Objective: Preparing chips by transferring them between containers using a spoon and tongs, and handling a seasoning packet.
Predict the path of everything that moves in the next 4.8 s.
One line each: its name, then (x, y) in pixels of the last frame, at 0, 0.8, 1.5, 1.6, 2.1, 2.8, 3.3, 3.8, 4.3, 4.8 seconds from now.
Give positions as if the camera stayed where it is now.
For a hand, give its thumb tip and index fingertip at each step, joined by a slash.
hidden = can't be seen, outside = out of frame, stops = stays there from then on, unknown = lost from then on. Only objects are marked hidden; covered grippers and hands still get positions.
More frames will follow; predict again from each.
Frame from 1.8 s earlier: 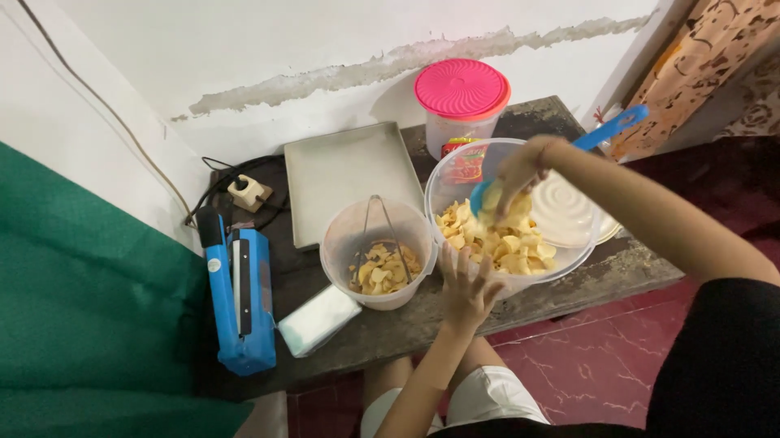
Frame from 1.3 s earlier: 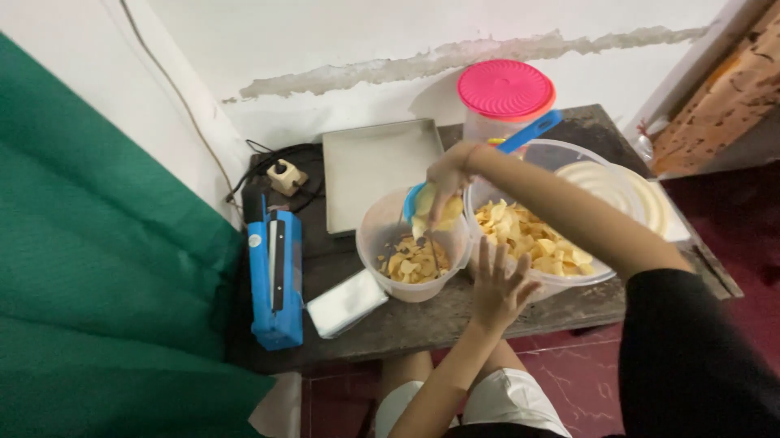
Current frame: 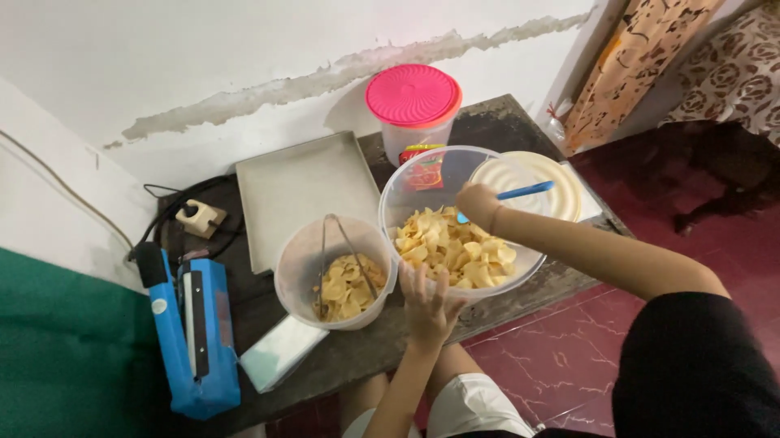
blue plastic spoon: (500, 198) (504, 203) (504, 217) (502, 220) (503, 215) (509, 190) (507, 125) (382, 187) (392, 218) (487, 207)
right hand: (465, 201)/(467, 201) (478, 241)/(491, 245) (442, 271)/(462, 261) (444, 275)/(464, 261) (454, 283)/(476, 256) (453, 242)/(480, 232) (432, 185)/(454, 176) (337, 259)/(356, 241) (313, 242)/(331, 206) (450, 193)/(451, 187)

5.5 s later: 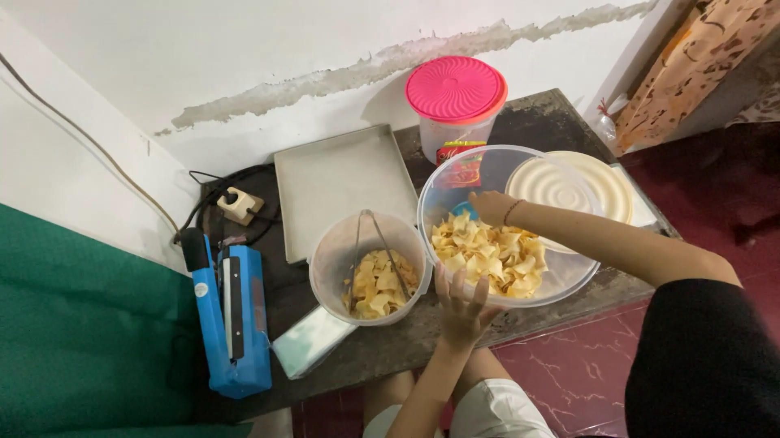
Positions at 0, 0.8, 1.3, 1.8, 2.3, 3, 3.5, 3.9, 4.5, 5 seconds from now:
blue plastic spoon: (494, 217) (484, 217) (511, 215) (520, 230) (534, 231) (572, 204) (475, 190) (404, 220) (561, 193) (509, 193)
right hand: (477, 207)/(473, 199) (466, 218)/(457, 201) (482, 241)/(480, 245) (473, 267)/(485, 260) (467, 267)/(498, 254) (486, 225)/(522, 220) (384, 224)/(427, 221) (346, 256)/(364, 228) (478, 215)/(486, 192) (478, 200)/(479, 201)

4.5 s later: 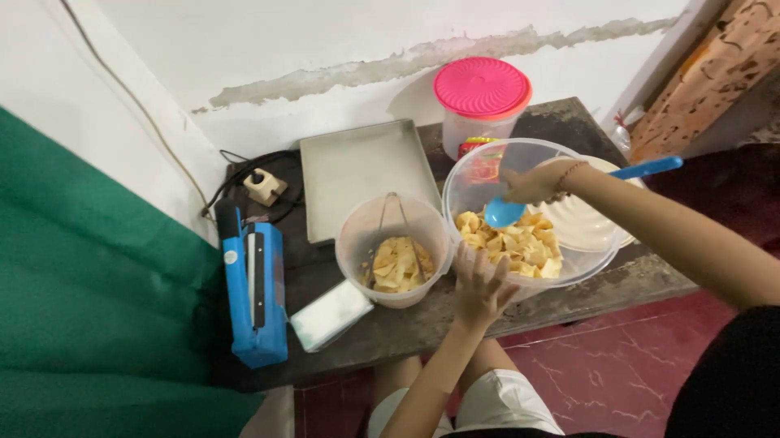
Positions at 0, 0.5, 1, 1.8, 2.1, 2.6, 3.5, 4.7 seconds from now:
blue plastic spoon: (579, 185) (522, 194) (527, 214) (575, 213) (549, 235) (546, 243) (586, 204) (422, 202)
left hand: (520, 287)/(509, 258) (520, 292)/(508, 258) (520, 291)/(505, 260) (520, 287)/(505, 254) (511, 288)/(497, 254) (502, 287)/(487, 252) (505, 287)/(489, 251) (509, 285)/(494, 251)
right hand: (499, 201)/(506, 183) (491, 199)/(493, 199) (498, 218)/(503, 219) (549, 237)/(560, 236) (515, 248)/(526, 256) (505, 261)/(491, 264) (539, 228)/(525, 228) (418, 201)/(396, 179)

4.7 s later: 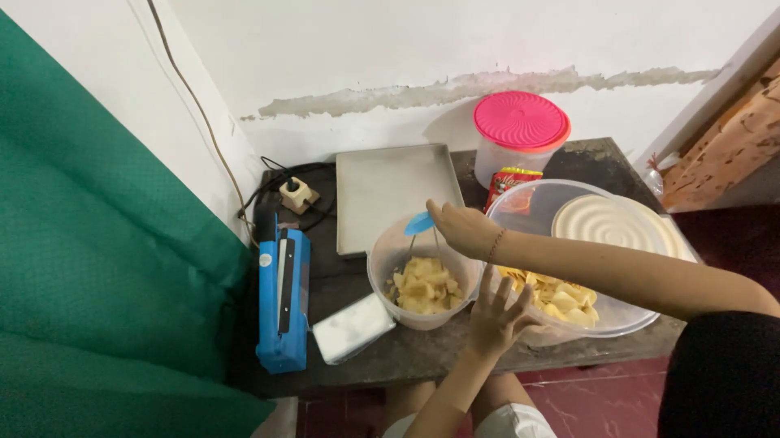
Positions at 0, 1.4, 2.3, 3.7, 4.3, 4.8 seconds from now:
blue plastic spoon: (457, 229) (552, 265) (572, 261) (518, 201) (492, 212) (582, 256)
right hand: (454, 227)/(434, 203) (522, 279)/(507, 270) (524, 279)/(530, 281) (469, 223)/(469, 226) (479, 203)/(470, 188) (535, 249)/(534, 247)

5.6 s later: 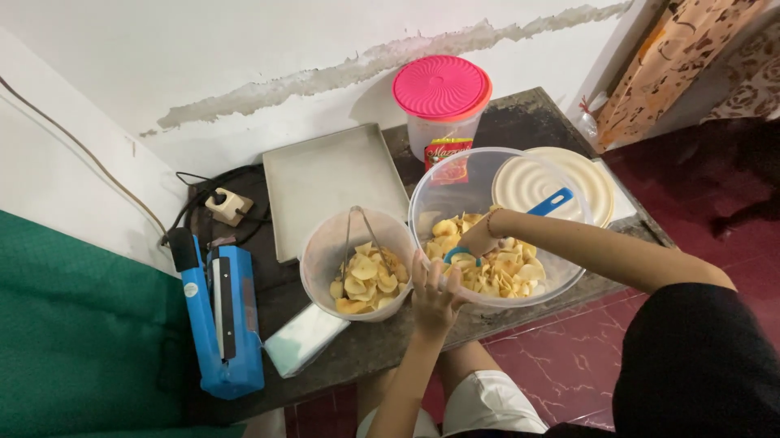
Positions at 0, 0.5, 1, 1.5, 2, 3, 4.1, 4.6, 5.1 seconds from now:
blue plastic spoon: (509, 226) (526, 221) (525, 221) (523, 213) (522, 209) (514, 213) (423, 164) (416, 215) (539, 206)
right hand: (477, 254)/(485, 259) (497, 231)/(501, 234) (497, 253)/(510, 257) (489, 256)/(504, 258) (489, 246)/(483, 259) (489, 243)/(483, 252) (384, 196)/(393, 201) (372, 221)/(346, 207) (490, 194)/(482, 178)

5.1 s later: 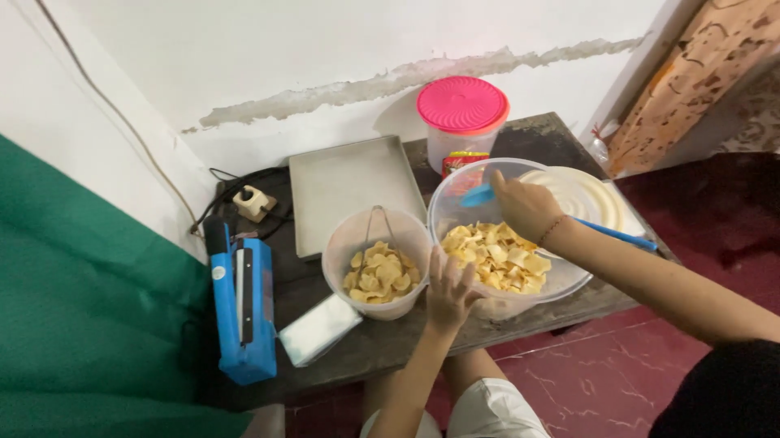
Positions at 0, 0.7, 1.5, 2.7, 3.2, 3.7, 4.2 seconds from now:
blue plastic spoon: (555, 215) (514, 252) (514, 247) (514, 247) (514, 247) hidden hidden
large clear plastic tub: (513, 235) (517, 233) (513, 237) (507, 238) (506, 239) (502, 269) (519, 264)
round cream ridged lid: (565, 211) (565, 211) (565, 211) (556, 219) (598, 151) (526, 211) (513, 229)
left hand: (488, 298)/(472, 264) (488, 298)/(473, 262) (485, 303)/(472, 268) (444, 260)/(423, 221) (443, 259)/(429, 222) (428, 242)/(420, 222) (456, 211)/(441, 184)
right hand: (508, 202)/(501, 186) (465, 237)/(474, 237) (549, 298)/(555, 282) (573, 242)/(616, 254) (623, 191)/(629, 188) (532, 279)/(523, 264) (541, 256)/(542, 234)

